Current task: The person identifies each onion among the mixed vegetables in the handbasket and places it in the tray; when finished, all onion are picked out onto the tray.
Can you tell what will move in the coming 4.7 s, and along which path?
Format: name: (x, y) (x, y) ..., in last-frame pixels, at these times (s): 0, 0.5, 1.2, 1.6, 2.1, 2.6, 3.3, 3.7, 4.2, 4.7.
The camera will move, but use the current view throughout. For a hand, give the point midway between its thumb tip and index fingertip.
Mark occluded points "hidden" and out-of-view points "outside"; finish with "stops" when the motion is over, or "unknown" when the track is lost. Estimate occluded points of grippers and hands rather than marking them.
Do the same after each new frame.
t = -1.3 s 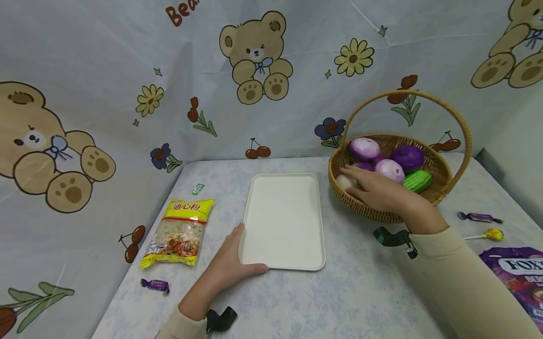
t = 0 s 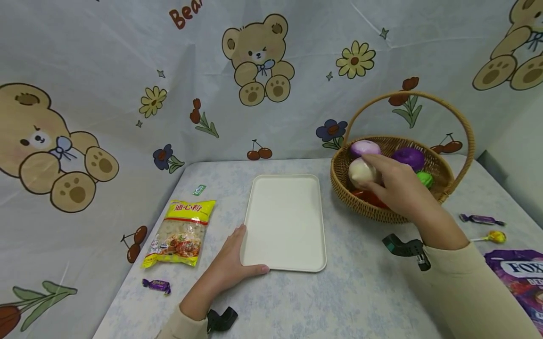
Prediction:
white onion with purple tinge: (362, 172) (353, 175) (316, 212) (306, 232) (305, 247) (310, 246) stops
right hand: (365, 172) (356, 176) (319, 214) (308, 233) (307, 243) (311, 240) (315, 236) (322, 217) (348, 169) (374, 148)

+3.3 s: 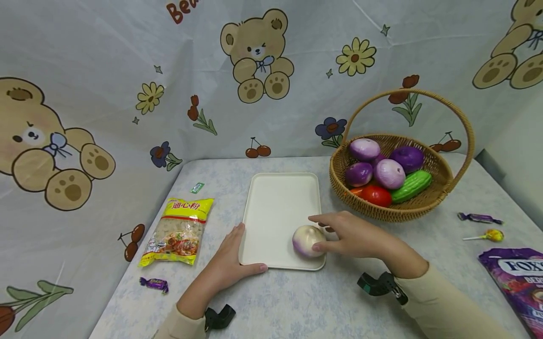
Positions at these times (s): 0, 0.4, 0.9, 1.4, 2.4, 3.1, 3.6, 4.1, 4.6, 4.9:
round pale purple onion: (389, 173) (389, 173) (389, 173) (389, 173) (389, 173) (387, 172) (387, 173) (387, 172) (381, 165) (368, 161)
right hand: (315, 234) (321, 216) (348, 168) (374, 147) (377, 159) (378, 171) (381, 173) (382, 172) (376, 164) (364, 160)

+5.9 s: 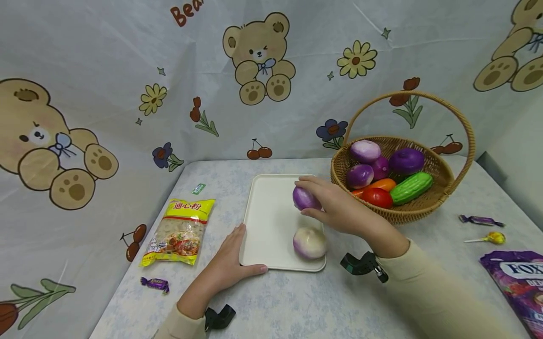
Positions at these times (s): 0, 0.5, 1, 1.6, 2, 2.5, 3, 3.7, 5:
round pale purple onion: (306, 198) (306, 209) (298, 208) (286, 220) stops
right hand: (302, 200) (302, 210) (303, 209) (303, 209) (303, 201) (332, 161) (365, 139) (366, 136) (362, 153)

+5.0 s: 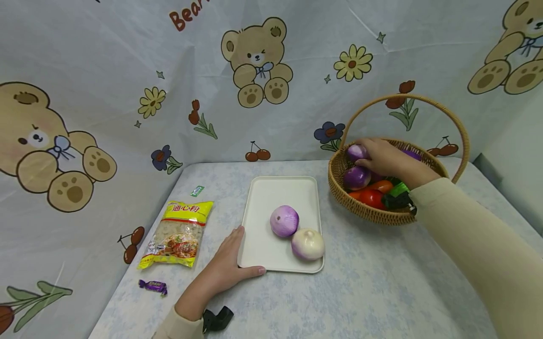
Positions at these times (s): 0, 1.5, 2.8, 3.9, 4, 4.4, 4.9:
flat purple and white onion: (357, 153) (309, 186) (301, 203) stops
right hand: (359, 154) (309, 187) (301, 201) (309, 174) (314, 169) (336, 158) (346, 155)

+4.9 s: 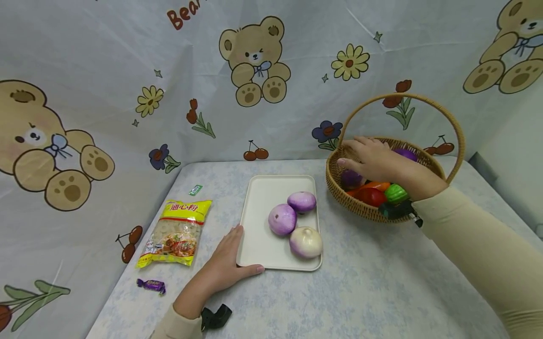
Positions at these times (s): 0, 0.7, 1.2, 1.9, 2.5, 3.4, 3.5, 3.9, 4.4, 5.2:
medium purple onion: (351, 177) (351, 177) (354, 175) (352, 175) (351, 158) (276, 226) (272, 230) (268, 239) (271, 245) (274, 248)
right hand: (344, 153) (353, 160) (353, 171) (352, 176) (352, 158) (277, 227) (273, 232) (268, 242) (269, 242) (277, 225)

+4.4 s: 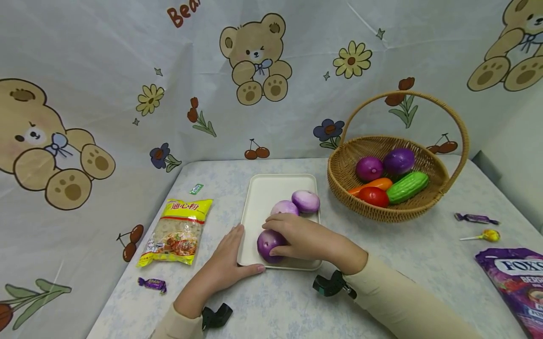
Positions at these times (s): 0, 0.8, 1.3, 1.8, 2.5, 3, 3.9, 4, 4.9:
dark violet onion: (399, 162) (399, 162) (399, 162) (399, 162) (399, 162) (399, 162) (393, 160) (393, 160) (392, 151)
right hand: (270, 242) (278, 225) (314, 187) (358, 152) (382, 142) (383, 145) (396, 161) (398, 162) (392, 152)

